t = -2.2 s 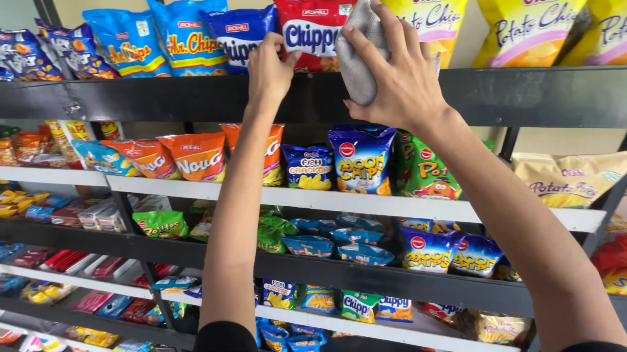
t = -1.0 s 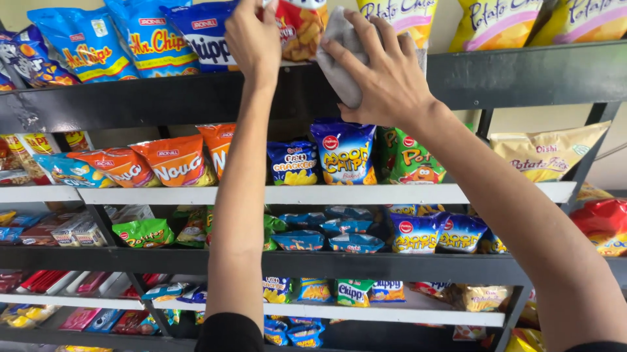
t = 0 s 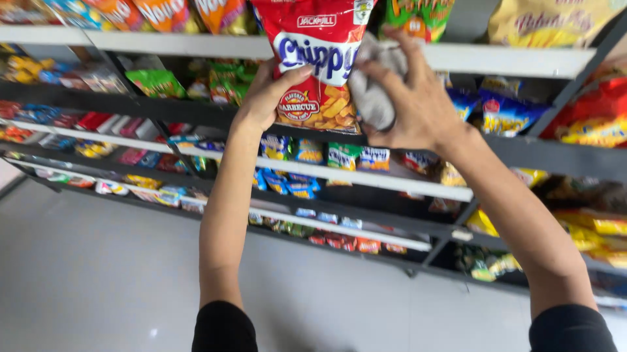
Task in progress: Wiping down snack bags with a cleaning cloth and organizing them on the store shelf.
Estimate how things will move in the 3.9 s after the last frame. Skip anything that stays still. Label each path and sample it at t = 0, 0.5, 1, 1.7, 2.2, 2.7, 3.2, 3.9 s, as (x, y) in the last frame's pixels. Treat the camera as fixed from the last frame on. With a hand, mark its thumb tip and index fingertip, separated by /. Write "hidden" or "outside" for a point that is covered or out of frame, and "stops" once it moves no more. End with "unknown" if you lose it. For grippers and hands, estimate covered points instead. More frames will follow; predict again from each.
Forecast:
red Chippy snack bag: (315, 64) (356, 138) (343, 140) (348, 179) (365, 198) (341, 184) (340, 182) (339, 177)
grey cleaning cloth: (378, 83) (364, 132) (359, 141) (334, 172) (353, 189) (337, 182) (341, 202) (336, 178)
left hand: (305, 72)/(306, 63) (331, 140)/(354, 129) (328, 152)/(336, 135) (306, 166)/(344, 168) (332, 186)/(350, 187) (324, 184)/(331, 175) (327, 181)/(335, 171) (325, 174)/(324, 164)
right hand: (372, 125)/(363, 64) (347, 165)/(351, 120) (365, 177)/(388, 116) (371, 180)/(354, 162) (384, 198)/(365, 182) (372, 216)/(346, 207) (371, 240)/(353, 229) (355, 208)/(336, 192)

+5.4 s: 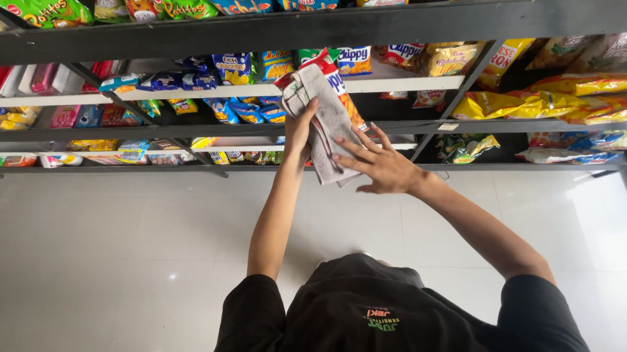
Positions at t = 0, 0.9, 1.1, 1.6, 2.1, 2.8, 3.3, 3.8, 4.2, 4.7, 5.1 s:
red Chippy snack bag: (328, 98) (340, 111) (345, 116) (334, 109) (332, 106) (322, 116) (333, 134) (329, 156) (323, 154) (338, 158) (340, 143)
grey cleaning cloth: (323, 125) (335, 123) (344, 119) (331, 112) (321, 107) (311, 136) (334, 126) (336, 128) (323, 136) (351, 104) (342, 126)
left hand: (326, 102)/(306, 99) (327, 122)/(318, 100) (324, 120)/(329, 104) (317, 116)/(320, 113) (315, 124)/(326, 118) (305, 132)/(327, 122) (309, 133)/(329, 122) (347, 175)/(330, 133) (341, 173)/(322, 133) (347, 176)/(324, 127) (358, 163)/(338, 126)
right hand: (358, 186)/(335, 160) (342, 116)/(350, 100) (346, 108)/(358, 91) (322, 146)/(342, 71) (313, 148)/(302, 95) (310, 177)/(313, 139) (326, 149)/(332, 109) (322, 150)/(328, 117) (307, 157)/(317, 125) (337, 126)/(348, 100) (332, 146)/(339, 119)

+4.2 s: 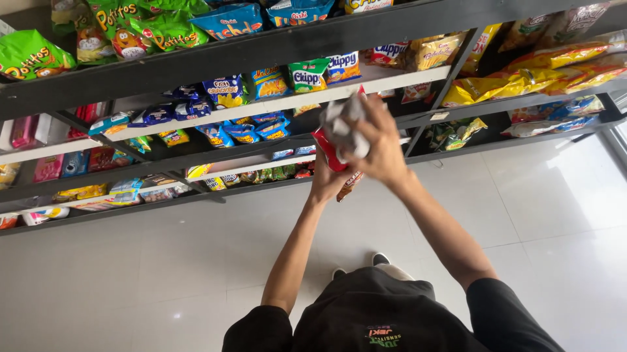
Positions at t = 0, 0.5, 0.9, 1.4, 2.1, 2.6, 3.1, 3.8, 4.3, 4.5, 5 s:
red Chippy snack bag: (341, 149) (358, 149) (357, 135) (348, 118) (356, 115) (369, 102) (367, 115) (365, 139) (329, 105) (344, 113) (318, 127)
grey cleaning cloth: (347, 127) (367, 93) (361, 116) (369, 108) (404, 70) (415, 86) (391, 97) (382, 75) (361, 148) (362, 131) (334, 165)
left hand: (362, 164)/(336, 128) (370, 166)/(340, 121) (379, 151)/(352, 118) (327, 117)/(334, 106) (316, 104)/(332, 105) (364, 93)/(349, 89) (369, 92)/(340, 77) (367, 125)/(350, 107) (294, 78)/(305, 83) (317, 97)/(344, 94) (282, 120)/(301, 105)
right hand: (333, 151)/(338, 118) (356, 117)/(362, 90) (354, 137)/(358, 110) (360, 141)/(358, 108) (402, 74)/(404, 47) (404, 103)/(405, 72) (381, 128)/(383, 93) (374, 99)/(372, 68) (354, 173)/(346, 150) (352, 158)/(348, 129) (331, 186)/(321, 157)

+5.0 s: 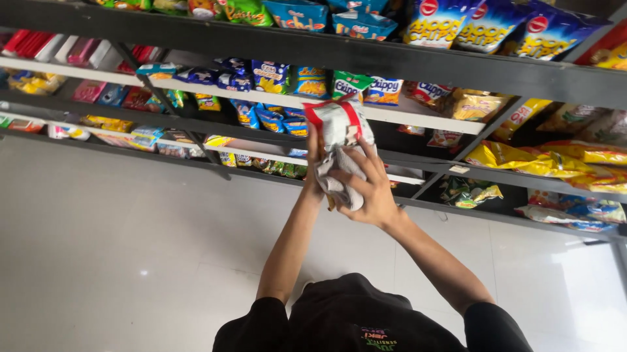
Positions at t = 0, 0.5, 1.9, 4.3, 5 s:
red Chippy snack bag: (339, 142) (301, 160) (293, 58) hidden outside
grey cleaning cloth: (341, 180) (298, 116) (329, 38) hidden outside
left hand: (307, 125)/(331, 117) (298, 151)/(288, 124) (293, 66)/(280, 36) outside outside
right hand: (332, 198)/(331, 169) (292, 130)/(295, 106) (315, 59)/(322, 27) unknown

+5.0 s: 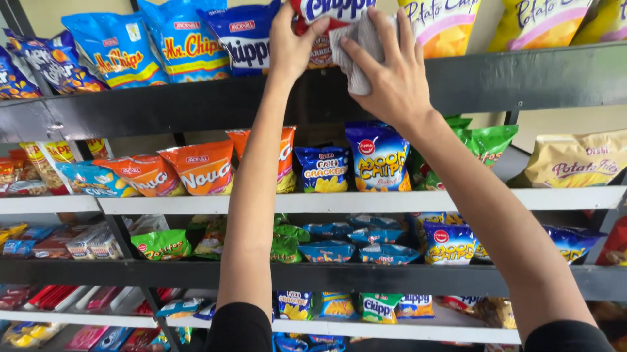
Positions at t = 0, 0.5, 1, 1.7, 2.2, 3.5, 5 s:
red Chippy snack bag: (328, 20) (353, 17) (349, 24) (336, 40) (336, 40) hidden hidden
blue Chippy snack bag: (245, 42) (245, 42) (245, 42) (256, 45) (258, 47) (275, 127) (382, 297)
grey cleaning cloth: (359, 53) (359, 53) (361, 59) (350, 78) (350, 86) (297, 145) (420, 309)
left hand: (328, 19)/(313, 5) (335, 34)/(326, 7) (329, 13)/(319, 1) (258, 35)/(218, 25) (259, 55)/(249, 55) (270, 140)/(262, 134) (387, 287)/(365, 279)
right hand: (358, 78)/(343, 38) (357, 79)/(341, 44) (358, 88)/(342, 49) (350, 104)/(330, 70) (351, 110)/(346, 70) (302, 155)/(293, 122) (403, 328)/(412, 305)

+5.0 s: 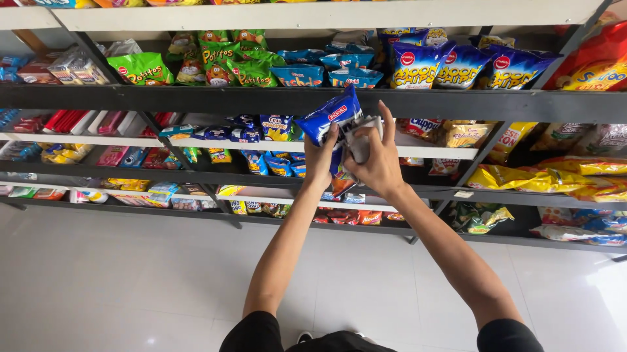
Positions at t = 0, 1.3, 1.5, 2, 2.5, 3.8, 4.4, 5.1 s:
blue Chippy snack bag: (335, 135) (331, 201) (325, 209) (334, 212) (316, 216) (318, 256) (317, 233) (318, 230)
grey cleaning cloth: (362, 140) (304, 186) (311, 190) (311, 189) (324, 183) (322, 234) (321, 244) (323, 246)
left hand: (339, 124)/(323, 121) (342, 206)/(329, 178) (339, 215)/(325, 188) (339, 226)/(327, 203) (330, 217)/(322, 195) (309, 226)/(313, 224) (306, 213)/(313, 213) (304, 212)/(309, 208)
right hand: (345, 156)/(356, 135) (294, 207)/(292, 177) (298, 204)/(300, 179) (295, 209)/(299, 188) (311, 192)/(315, 176) (310, 242)/(318, 223) (311, 248)/(317, 228) (312, 251)/(318, 233)

